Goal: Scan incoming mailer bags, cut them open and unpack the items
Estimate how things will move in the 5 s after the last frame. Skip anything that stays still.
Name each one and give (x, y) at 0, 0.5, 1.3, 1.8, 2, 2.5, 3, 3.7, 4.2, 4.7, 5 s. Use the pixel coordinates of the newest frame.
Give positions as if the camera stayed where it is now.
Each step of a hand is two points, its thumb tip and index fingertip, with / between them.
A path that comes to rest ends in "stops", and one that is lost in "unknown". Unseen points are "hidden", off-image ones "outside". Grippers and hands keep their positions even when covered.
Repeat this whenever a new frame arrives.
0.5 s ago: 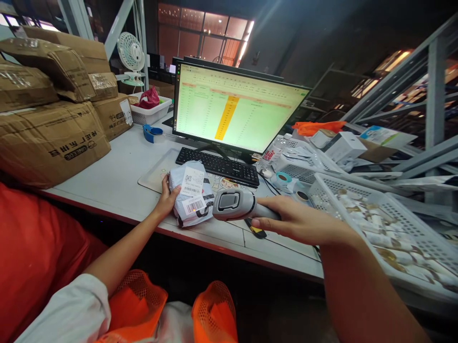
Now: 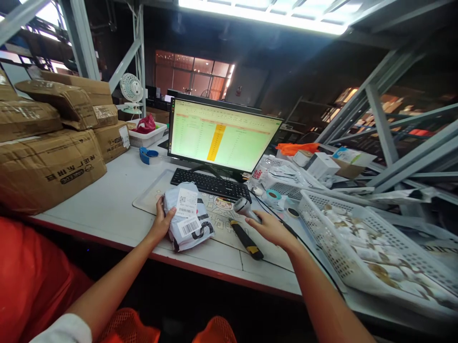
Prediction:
grey mailer bag with large black letters: (187, 217) (188, 218) (188, 218) (189, 217) (189, 219) (189, 220) (191, 221) (191, 216) (192, 216) (183, 202) (187, 215)
grey barcode scanner: (247, 211) (261, 224) stops
left hand: (174, 206)/(163, 195) (175, 206)/(165, 196) (175, 206)/(165, 196) (175, 206)/(165, 196) (175, 206)/(165, 196) (175, 206)/(166, 197) (177, 206)/(168, 197) (178, 211)/(168, 195) (178, 212)/(169, 194) (182, 222)/(190, 205) (175, 220)/(174, 204)
right hand: (245, 217)/(247, 217) (256, 205)/(259, 199) (229, 200)/(229, 191) (225, 204)/(227, 193) (229, 210)/(228, 201) (225, 202)/(228, 192) (220, 195)/(225, 188) (205, 201)/(205, 194) unknown

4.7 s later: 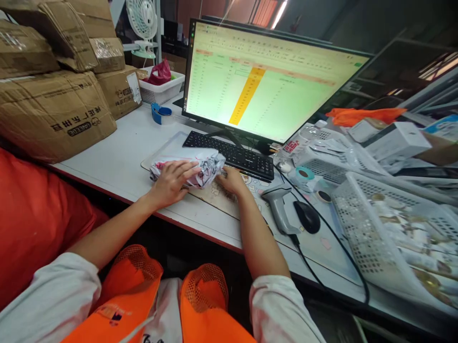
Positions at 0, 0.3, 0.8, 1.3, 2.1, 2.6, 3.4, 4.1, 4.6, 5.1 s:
grey mailer bag with large black letters: (192, 168) (195, 182) (193, 182) (192, 183) (207, 197) (208, 198) (181, 204) (208, 273) hidden hidden
black and yellow utility knife: (258, 213) (258, 213) (251, 188) (183, 163) (252, 197) (251, 207) (258, 210) stops
small white product box: hidden hidden hidden hidden hidden hidden (177, 187) (203, 306) (202, 247) (196, 181)
left hand: (189, 189)/(200, 172) (181, 186)/(182, 169) (176, 188)/(172, 162) (175, 188)/(172, 163) (211, 190)/(209, 183) (205, 185)/(205, 187) (169, 233)/(168, 232) (181, 292)/(169, 216) (183, 236)/(176, 191) (177, 184)/(165, 168)

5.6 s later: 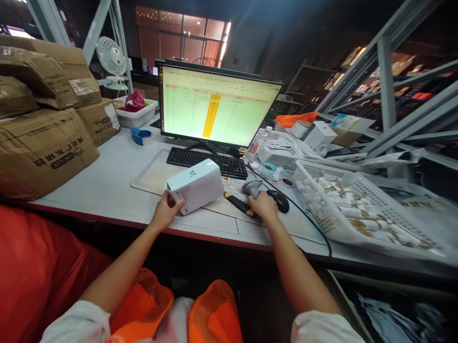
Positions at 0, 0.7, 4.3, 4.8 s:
grey barcode scanner: (253, 191) (243, 196) (261, 197) (261, 197)
right hand: (250, 196)/(258, 198) (242, 206)/(243, 203) (183, 191)/(181, 191) (186, 190)/(183, 191)

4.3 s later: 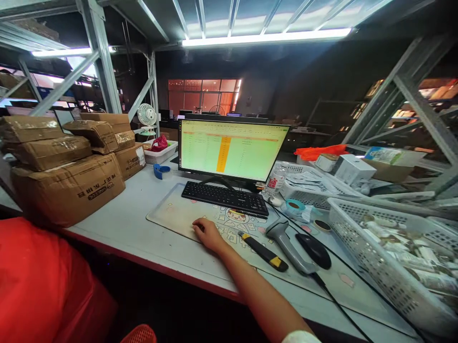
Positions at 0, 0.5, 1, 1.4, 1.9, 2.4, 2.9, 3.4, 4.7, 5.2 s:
grey barcode scanner: (286, 243) (286, 243) (286, 243) (286, 243) (286, 243) (273, 234) (250, 242) stops
crumpled grey mailer bag with red print: hidden hidden (168, 203) (194, 227) (191, 232) (203, 227) (206, 238) (210, 235) (219, 267) (218, 268)
right hand: (194, 227)/(192, 227) (197, 227)/(194, 228) (211, 211)/(207, 209) (205, 233)/(205, 217) (207, 231)/(203, 217) (274, 237)/(282, 229) (257, 232)/(263, 221) (218, 214)/(222, 226) (256, 234)/(257, 221) (215, 294)/(211, 266)

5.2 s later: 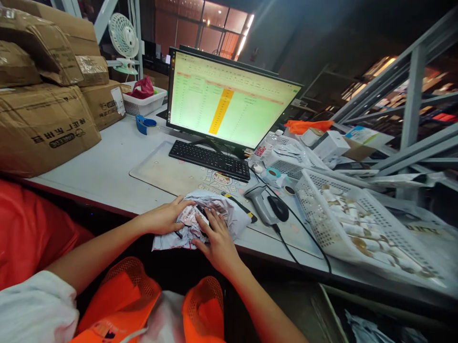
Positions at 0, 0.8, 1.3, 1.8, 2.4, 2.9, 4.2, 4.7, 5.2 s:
grey barcode scanner: (259, 202) (259, 202) (259, 202) (259, 201) (266, 221) (260, 188) (267, 202) stops
black and yellow utility knife: (243, 209) (243, 209) (243, 209) (243, 209) (243, 209) (243, 209) (243, 209) (240, 203) (198, 200)
crumpled grey mailer bag with red print: (204, 220) (200, 223) (199, 221) (186, 196) (187, 198) (182, 200) (175, 193) (189, 187) (174, 181)
left hand: (183, 227)/(197, 205) (187, 229)/(192, 202) (186, 231)/(192, 202) (180, 206)/(180, 174) (183, 209)/(183, 177) (172, 208)/(172, 179) (157, 195)/(160, 182) (164, 203)/(176, 187) (150, 180)/(152, 185)
right hand: (199, 239)/(197, 218) (200, 238)/(190, 223) (202, 248)/(191, 234) (258, 208)/(269, 202) (250, 226)/(245, 223) (252, 197)/(251, 198) (225, 173)/(228, 167) (239, 215)/(239, 203) (203, 202)/(194, 191)

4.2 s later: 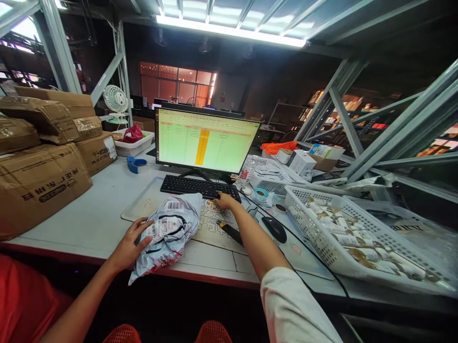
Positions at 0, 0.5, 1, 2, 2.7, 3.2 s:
black and yellow utility knife: (231, 232) (231, 234) (183, 245) (239, 237) stops
crumpled grey mailer bag with red print: (169, 232) (182, 223) (167, 218) (152, 227) (156, 232) (169, 238)
left hand: (150, 237)/(152, 223) (158, 245)/(169, 225) (142, 222)/(144, 226) (179, 215)/(179, 211) (157, 190)/(157, 196) (184, 220)/(183, 213)
right hand: (215, 201)/(217, 195) (237, 245)/(234, 231) (196, 239)/(186, 229) (175, 228)/(176, 221) (181, 291)/(189, 305) (216, 257)/(211, 262)

